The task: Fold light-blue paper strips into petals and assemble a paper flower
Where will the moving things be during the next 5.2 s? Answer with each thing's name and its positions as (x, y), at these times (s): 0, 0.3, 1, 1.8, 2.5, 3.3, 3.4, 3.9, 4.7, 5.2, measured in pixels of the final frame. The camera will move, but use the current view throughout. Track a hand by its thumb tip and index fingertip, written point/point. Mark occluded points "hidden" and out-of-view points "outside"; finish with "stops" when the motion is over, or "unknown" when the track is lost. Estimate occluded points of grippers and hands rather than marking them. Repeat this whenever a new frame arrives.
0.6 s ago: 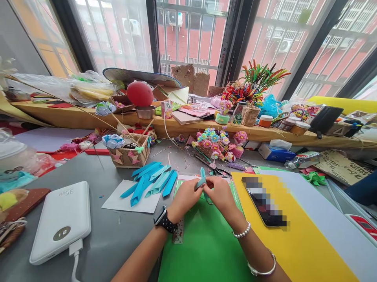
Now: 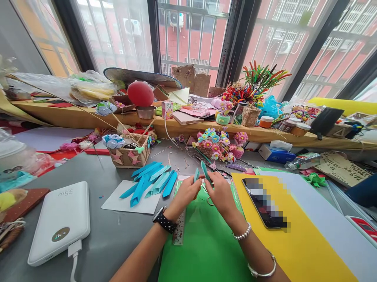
stack of light-blue paper petals: (196, 177) (189, 181) (195, 180) (197, 182) (199, 181) (196, 181) (196, 181) (195, 181) (197, 182) (199, 184)
light-blue paper petal: (206, 172) (209, 170) (199, 178) hidden hidden hidden hidden hidden hidden hidden
left hand: (202, 180)/(205, 181) (196, 175)/(197, 168) (198, 172)/(204, 165) (198, 173)/(204, 166) (202, 177)/(208, 168) (198, 178)/(203, 168) (198, 178)/(202, 168) (197, 176)/(199, 170) (200, 175)/(201, 169) (201, 176)/(205, 168)
right hand: (208, 179)/(203, 176) (209, 173)/(205, 171) (199, 180)/(197, 177) (200, 181)/(199, 178) (201, 181)/(201, 178) (196, 183)/(197, 176) (197, 184)/(197, 179) (199, 187)/(200, 183) (200, 186)/(199, 187) (203, 180)/(202, 182)

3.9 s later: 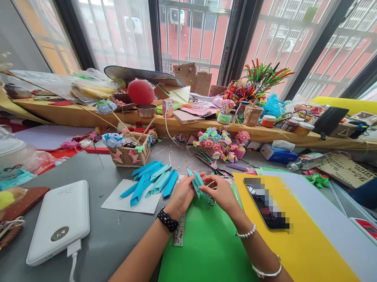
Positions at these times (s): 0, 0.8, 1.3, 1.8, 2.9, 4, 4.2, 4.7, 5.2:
stack of light-blue paper petals: (196, 182) (198, 182) (200, 184) (202, 184) (204, 190) (205, 189) (202, 188) (203, 183) (200, 188)
left hand: (198, 176)/(200, 170) (201, 175)/(202, 170) (202, 177)/(206, 169) (204, 176)/(209, 170) (210, 178)/(210, 187) (211, 186)/(216, 185) (210, 188)/(214, 188) (205, 185)/(209, 188) (206, 186)/(205, 197)
right hand: (200, 187)/(201, 183) (201, 186)/(200, 187) (205, 180)/(203, 182) (203, 180)/(203, 183) (207, 176)/(206, 176) (213, 173)/(212, 174) (210, 177)/(210, 176) (208, 178)/(208, 176) (204, 183)/(204, 184)

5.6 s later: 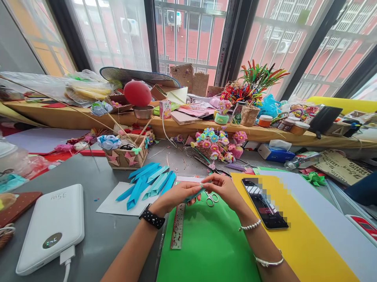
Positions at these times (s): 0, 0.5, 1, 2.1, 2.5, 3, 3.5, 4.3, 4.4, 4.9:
stack of light-blue paper petals: (196, 193) (200, 187) (200, 179) (199, 182) (195, 182) hidden hidden hidden hidden hidden
left hand: (204, 188)/(207, 195) (204, 192)/(207, 191) (200, 183)/(202, 175) (196, 183)/(199, 178) (197, 188)/(200, 178) (199, 189)/(201, 183) (153, 181)/(149, 186) (158, 180)/(155, 185) (157, 182)/(156, 185) (150, 179)/(148, 182)
right hand: (203, 185)/(202, 184) (203, 186)/(202, 184) (211, 174)/(211, 173) (207, 180)/(205, 178) (205, 183)/(203, 181) (200, 185)/(197, 182) (199, 185)/(197, 184) (198, 186)/(196, 188) stops

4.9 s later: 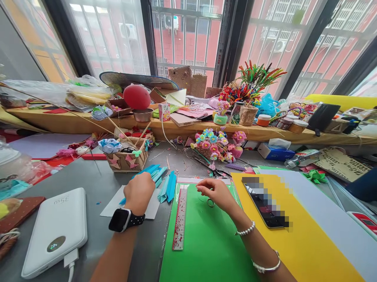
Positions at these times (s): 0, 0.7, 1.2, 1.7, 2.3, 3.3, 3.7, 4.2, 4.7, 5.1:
stack of light-blue paper petals: hidden hidden hidden hidden (180, 172) (187, 176) (191, 178) (192, 181) (196, 189) (199, 186)
light-blue paper petal: hidden hidden hidden hidden (186, 187) (197, 183) (199, 178) (209, 176) (200, 184) (200, 184)
left hand: (150, 182)/(149, 185) (157, 186)/(156, 189) (169, 186)/(162, 189) (163, 185)/(159, 191) (195, 177)/(187, 183) (198, 175)/(189, 185) (201, 180)/(195, 187) (196, 173)/(201, 175) (203, 178)/(208, 177) (200, 175)/(206, 175)
right hand: (198, 188)/(196, 189) (199, 188)/(196, 190) (198, 189)/(196, 191) (198, 189)/(195, 192) (196, 184)/(192, 188) (200, 181)/(202, 183) (204, 180)/(202, 182) (211, 173)/(210, 175) (202, 179)/(201, 181) (202, 181)/(202, 184)

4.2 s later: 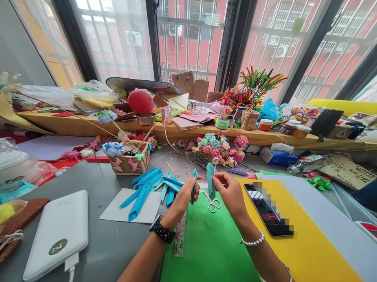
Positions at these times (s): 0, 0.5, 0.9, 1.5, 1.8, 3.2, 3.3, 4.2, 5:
stack of light-blue paper petals: (194, 186) (197, 193) (200, 190) (198, 187) (197, 187) (201, 190) (201, 190) (202, 201) (210, 192)
light-blue paper petal: (211, 181) (202, 189) (202, 189) hidden hidden hidden hidden hidden hidden
left hand: (198, 177)/(203, 180) (205, 182)/(210, 181) (202, 179)/(208, 180) (201, 181)/(202, 177) (200, 181)/(202, 177) (203, 180)/(207, 180) (206, 182)/(208, 181) (214, 190)/(211, 198) (216, 191)/(214, 201)
right hand: (213, 177)/(212, 180) (204, 183)/(203, 185) (204, 186)/(203, 189) (203, 185)/(201, 183) (202, 187)/(200, 185) (204, 189)/(205, 187) (204, 189)/(205, 188) (207, 181)/(204, 185) (212, 176)/(211, 181)

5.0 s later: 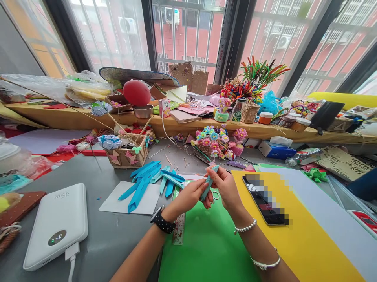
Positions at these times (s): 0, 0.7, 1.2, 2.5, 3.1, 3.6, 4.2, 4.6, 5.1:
stack of light-blue paper petals: (208, 184) (203, 182) (205, 180) hidden (177, 170) (175, 172) (182, 169) (184, 170) (186, 173)
bright blue paper petal: (137, 196) (137, 196) (137, 196) hidden (193, 180) (200, 178) (198, 176) (199, 175) (202, 174)
bright blue paper petal: (173, 179) (173, 179) (173, 179) (173, 179) (175, 180) (176, 182) (191, 183) (196, 180) (200, 180)
left hand: (214, 183)/(212, 192) (213, 191)/(200, 198) (211, 185)/(212, 187) unknown
right hand: (210, 169)/(209, 173) (201, 180)/(199, 178) (204, 179)/(204, 176) (202, 175)/(200, 180) (193, 184)/(191, 185) (199, 179)/(200, 184) (198, 178)/(200, 183) (200, 176)/(200, 180) (204, 174)/(201, 175)

